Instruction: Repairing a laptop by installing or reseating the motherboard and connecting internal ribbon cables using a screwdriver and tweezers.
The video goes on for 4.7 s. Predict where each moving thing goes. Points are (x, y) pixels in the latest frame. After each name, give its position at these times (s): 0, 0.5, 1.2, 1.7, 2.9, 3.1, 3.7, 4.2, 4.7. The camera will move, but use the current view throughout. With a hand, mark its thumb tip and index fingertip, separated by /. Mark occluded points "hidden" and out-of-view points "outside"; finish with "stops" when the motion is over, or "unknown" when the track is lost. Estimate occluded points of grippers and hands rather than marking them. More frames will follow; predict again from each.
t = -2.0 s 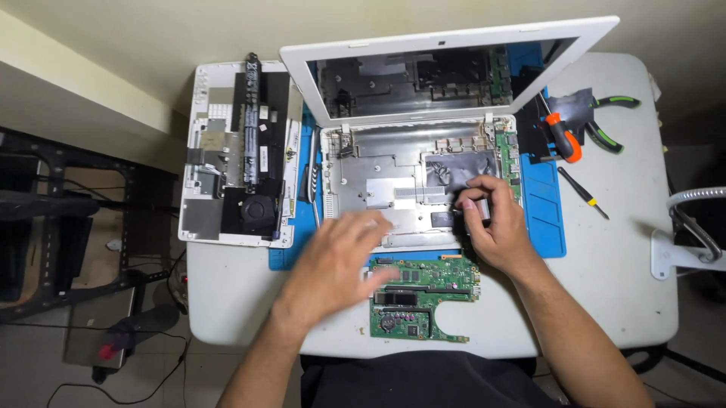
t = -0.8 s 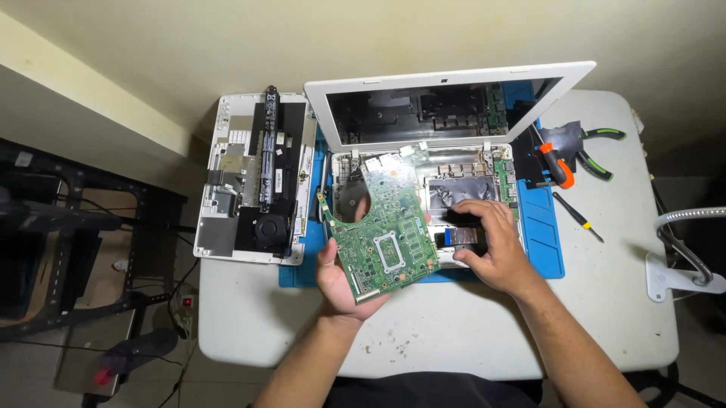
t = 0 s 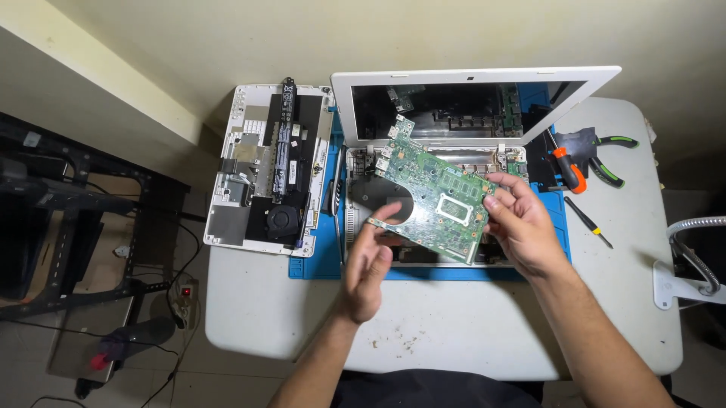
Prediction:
green laptop motherboard: (431, 201) (413, 205) (404, 201) (402, 202) (398, 202) stops
left hand: (386, 245)/(393, 202) (366, 253)/(370, 239) (359, 238)/(363, 236) (361, 240)/(361, 238) (355, 238)/(356, 240) (356, 239)/(356, 239) (367, 239)/(367, 236) stops
right hand: (492, 201)/(491, 180) (464, 187)/(461, 166) (452, 187)/(451, 165) (444, 190)/(445, 168) (436, 190)/(440, 169) (435, 190)/(443, 170) (423, 186)/(420, 171) (376, 162)/(376, 165) (377, 154)/(376, 150)

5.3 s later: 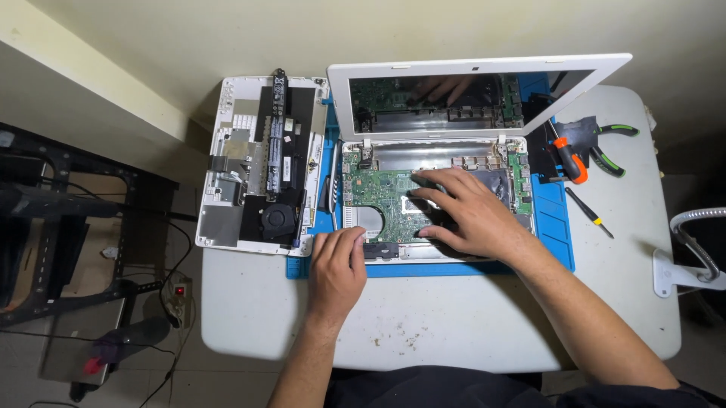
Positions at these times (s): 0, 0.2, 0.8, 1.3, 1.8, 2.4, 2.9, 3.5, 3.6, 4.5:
black ribbon cable with blue tab: (460, 231) (460, 231) (460, 231) (460, 231) (460, 231) (463, 229) (483, 226) (461, 228) stops
left hand: (359, 238)/(365, 231) (349, 237)/(353, 231) (353, 241)/(358, 236) (355, 238)/(359, 232) (411, 242)/(421, 224) (420, 243)/(423, 228) (419, 241)/(421, 229) (420, 241)/(420, 229) (420, 241)/(422, 229) (371, 217)/(365, 193)
right hand: (417, 233)/(413, 192) (416, 239)/(414, 198) (418, 242)/(418, 198) (419, 243)/(420, 199) (463, 252)/(465, 215) (455, 243)/(465, 223) (464, 234)/(477, 219) (435, 244)/(445, 197) (433, 248)/(443, 199) (433, 245)/(440, 201)

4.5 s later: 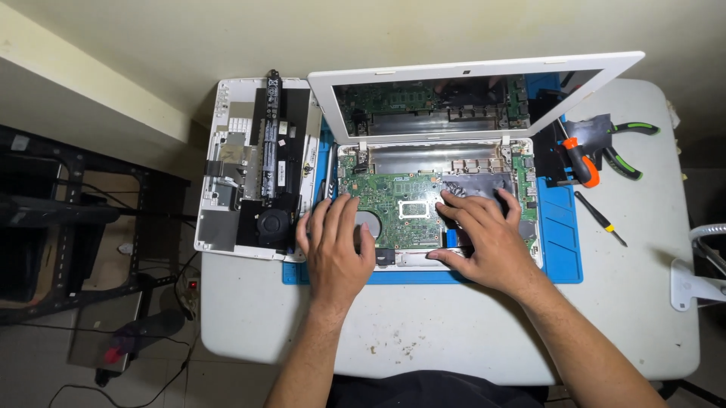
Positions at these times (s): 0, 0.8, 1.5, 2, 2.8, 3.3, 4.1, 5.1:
blue-capped precision screwdriver: (295, 214) (295, 214) (295, 214) (295, 214) (295, 214) (295, 214) (296, 212) (343, 179)
left hand: (364, 225)/(358, 201) (340, 214)/(340, 201) (352, 207)/(342, 190) (351, 204)/(343, 193) (341, 200)/(336, 180) (334, 277)/(328, 250) (301, 236)/(289, 223) (293, 163)/(305, 164)
right hand: (429, 254)/(438, 208) (432, 248)/(437, 209) (433, 247)/(435, 209) (431, 249)/(435, 210) (429, 251)/(434, 209) (430, 259)/(429, 214) (429, 253)/(430, 213) (466, 193)/(440, 182)

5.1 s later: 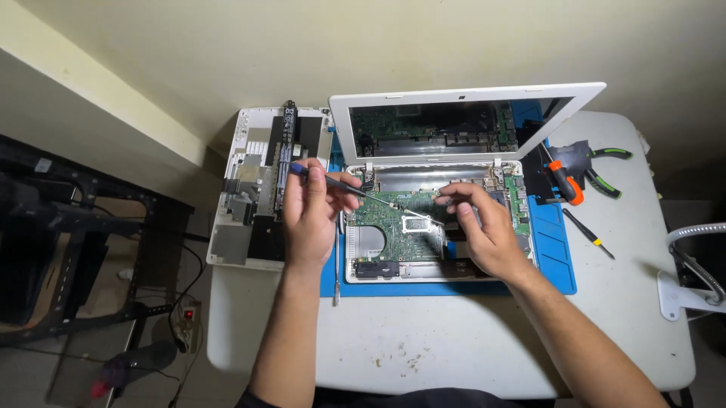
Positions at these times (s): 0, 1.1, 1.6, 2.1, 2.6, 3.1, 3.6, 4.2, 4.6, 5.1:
blue-capped precision screwdriver: (354, 190) (382, 208) (382, 208) (393, 213) (399, 223) (375, 212) (373, 209) (377, 210) (385, 214) (383, 211)
left hand: (312, 171)/(322, 174) (378, 201)/(369, 197) (380, 202)/(372, 198) (393, 208)/(381, 205) (405, 221)/(394, 219) (373, 208)/(364, 208) (362, 203)/(353, 203) (368, 205)/(358, 206) (385, 211)/(372, 210) (378, 207)/(365, 207)
right hand: (464, 202)/(441, 193) (438, 224)/(439, 222) (437, 223)/(438, 222) (433, 228)/(434, 220) (431, 228)/(432, 225) (479, 203)/(476, 202) (473, 207)/(470, 206) (467, 210)/(464, 207) (477, 206)/(471, 202) (470, 208)/(468, 201)

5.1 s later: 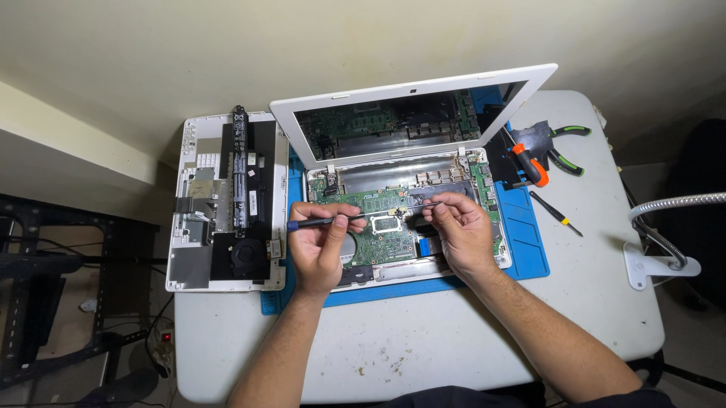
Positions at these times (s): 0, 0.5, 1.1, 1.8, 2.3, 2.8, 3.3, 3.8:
blue-capped precision screwdriver: (348, 218) (325, 210) (266, 183) (273, 179) (274, 177) (274, 179) (333, 215) (337, 213)
left hand: (341, 216)/(327, 216) (308, 211)/(299, 210) (261, 179)/(260, 174) (272, 174)/(270, 167) (271, 174)/(266, 164) (273, 174)/(271, 163) (318, 214)/(315, 211) (320, 211)/(314, 209)
right hand: (439, 203)/(436, 196) (414, 216)/(417, 196) (379, 271)/(378, 232) (381, 270)/(378, 232) (381, 270)/(378, 232) (380, 269)/(377, 232) (403, 225)/(407, 212) (419, 216)/(418, 211)

